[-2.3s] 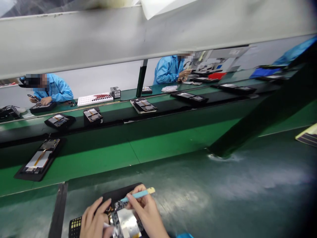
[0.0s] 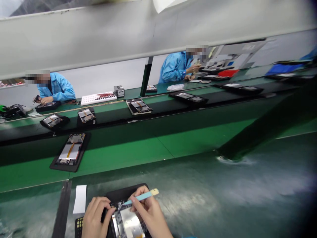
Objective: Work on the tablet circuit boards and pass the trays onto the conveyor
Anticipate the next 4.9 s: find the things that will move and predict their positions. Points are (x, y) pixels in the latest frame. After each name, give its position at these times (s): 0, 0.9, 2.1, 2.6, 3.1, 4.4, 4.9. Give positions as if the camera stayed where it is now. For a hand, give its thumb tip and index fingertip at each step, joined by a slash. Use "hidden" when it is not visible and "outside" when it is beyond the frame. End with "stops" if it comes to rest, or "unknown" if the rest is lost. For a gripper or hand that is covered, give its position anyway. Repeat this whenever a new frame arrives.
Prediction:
left hand: (111, 206)/(109, 212) (109, 207)/(112, 212) (81, 214)/(85, 221) outside (39, 228)/(41, 223) (114, 215)/(115, 212) (115, 216)/(114, 210)

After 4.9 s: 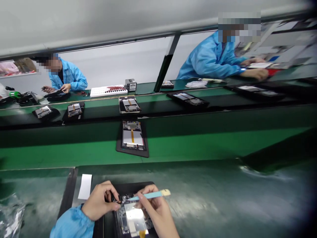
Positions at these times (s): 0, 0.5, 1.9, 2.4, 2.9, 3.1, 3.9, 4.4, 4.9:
light blue tweezers with yellow end: (150, 195) (150, 195) (163, 157) (158, 169) (150, 190) (144, 204) (139, 198) stops
black tray with open tablet: (132, 136) (132, 136) (154, 133) (165, 148) (183, 171) (193, 186) stops
left hand: (118, 207)/(118, 202) (117, 209)/(119, 203) (115, 201)/(120, 201) stops
right hand: (140, 191)/(143, 197) (139, 192)/(143, 197) (159, 140)/(156, 139) unknown

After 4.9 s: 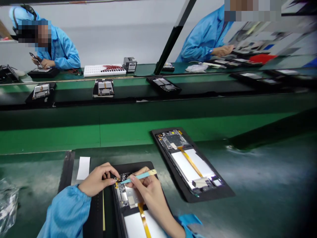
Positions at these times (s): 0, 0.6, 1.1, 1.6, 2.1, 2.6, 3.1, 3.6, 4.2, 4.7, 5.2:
left hand: (115, 181)/(119, 180) (116, 181)/(119, 180) (113, 182)/(119, 180) (111, 182)/(119, 180) (113, 181)/(118, 179) (114, 181)/(117, 177) (114, 180)/(117, 178) (113, 179)/(120, 179) (114, 178)/(119, 180) (98, 175)/(104, 172) (92, 193)/(93, 180)
right hand: (130, 173)/(135, 178) (129, 173)/(135, 178) (130, 173)/(135, 179) (129, 175)/(134, 179) (130, 175)/(136, 179) (132, 175)/(138, 178) (135, 174)/(141, 176) (135, 174)/(141, 177) (135, 174)/(141, 177) (136, 173)/(142, 176) (133, 174)/(140, 177)

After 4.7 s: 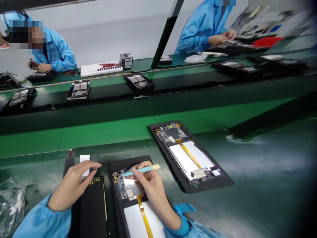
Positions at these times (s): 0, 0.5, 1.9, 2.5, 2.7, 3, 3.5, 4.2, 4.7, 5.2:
light blue tweezers with yellow end: (141, 171) (139, 171) (120, 202) (123, 195) (135, 180) (135, 163) (133, 165) (139, 162) (213, 152) (205, 147)
black tray with open tablet: (141, 203) (141, 203) (141, 203) (141, 203) (141, 203) (141, 203) (141, 203) (141, 203) (141, 204) (138, 168)
black sticker sheet with yellow dots: (94, 205) (94, 205) (89, 216) (90, 217) (90, 213) (95, 202) stops
left hand: (97, 171)/(103, 168) (94, 189)/(94, 177) (98, 195)/(98, 201) (100, 196)/(100, 200) (98, 192)/(98, 191) (106, 191)/(104, 177) (116, 192)/(117, 181) (116, 190)/(117, 180) (136, 224)/(134, 203) (143, 201)/(151, 188)
right hand: (133, 167)/(139, 170) (130, 168)/(137, 171) (113, 199)/(112, 206) (115, 192)/(117, 199) (126, 178)/(132, 183) (128, 162)/(135, 165) (126, 163)/(132, 166) (133, 159)/(138, 162) (203, 147)/(196, 148) (195, 146)/(199, 142)

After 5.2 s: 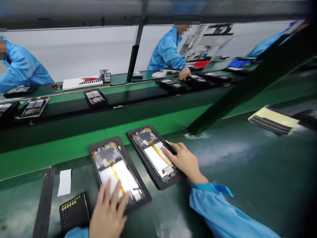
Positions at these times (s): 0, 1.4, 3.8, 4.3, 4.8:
light blue tweezers with yellow end: (171, 147) (120, 195) hidden hidden (115, 161)
black tray with open tablet: (119, 175) (130, 120) stops
black tray with open tablet: (157, 155) (118, 194) stops
small white backing sheet: (65, 182) (69, 194) hidden (82, 217) (98, 205)
left hand: (125, 209)/(130, 193) (70, 186)/(66, 175) unknown
right hand: (164, 147)/(166, 143) (108, 196)/(97, 184) unknown

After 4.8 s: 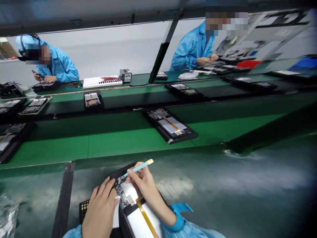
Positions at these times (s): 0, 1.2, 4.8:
light blue tweezers with yellow end: (139, 168) (152, 169) hidden
small white backing sheet: (116, 212) (114, 194) hidden
left hand: (113, 196)/(119, 192) (112, 187)/(117, 185) unknown
right hand: (128, 167)/(135, 169) (145, 165)/(142, 165) unknown

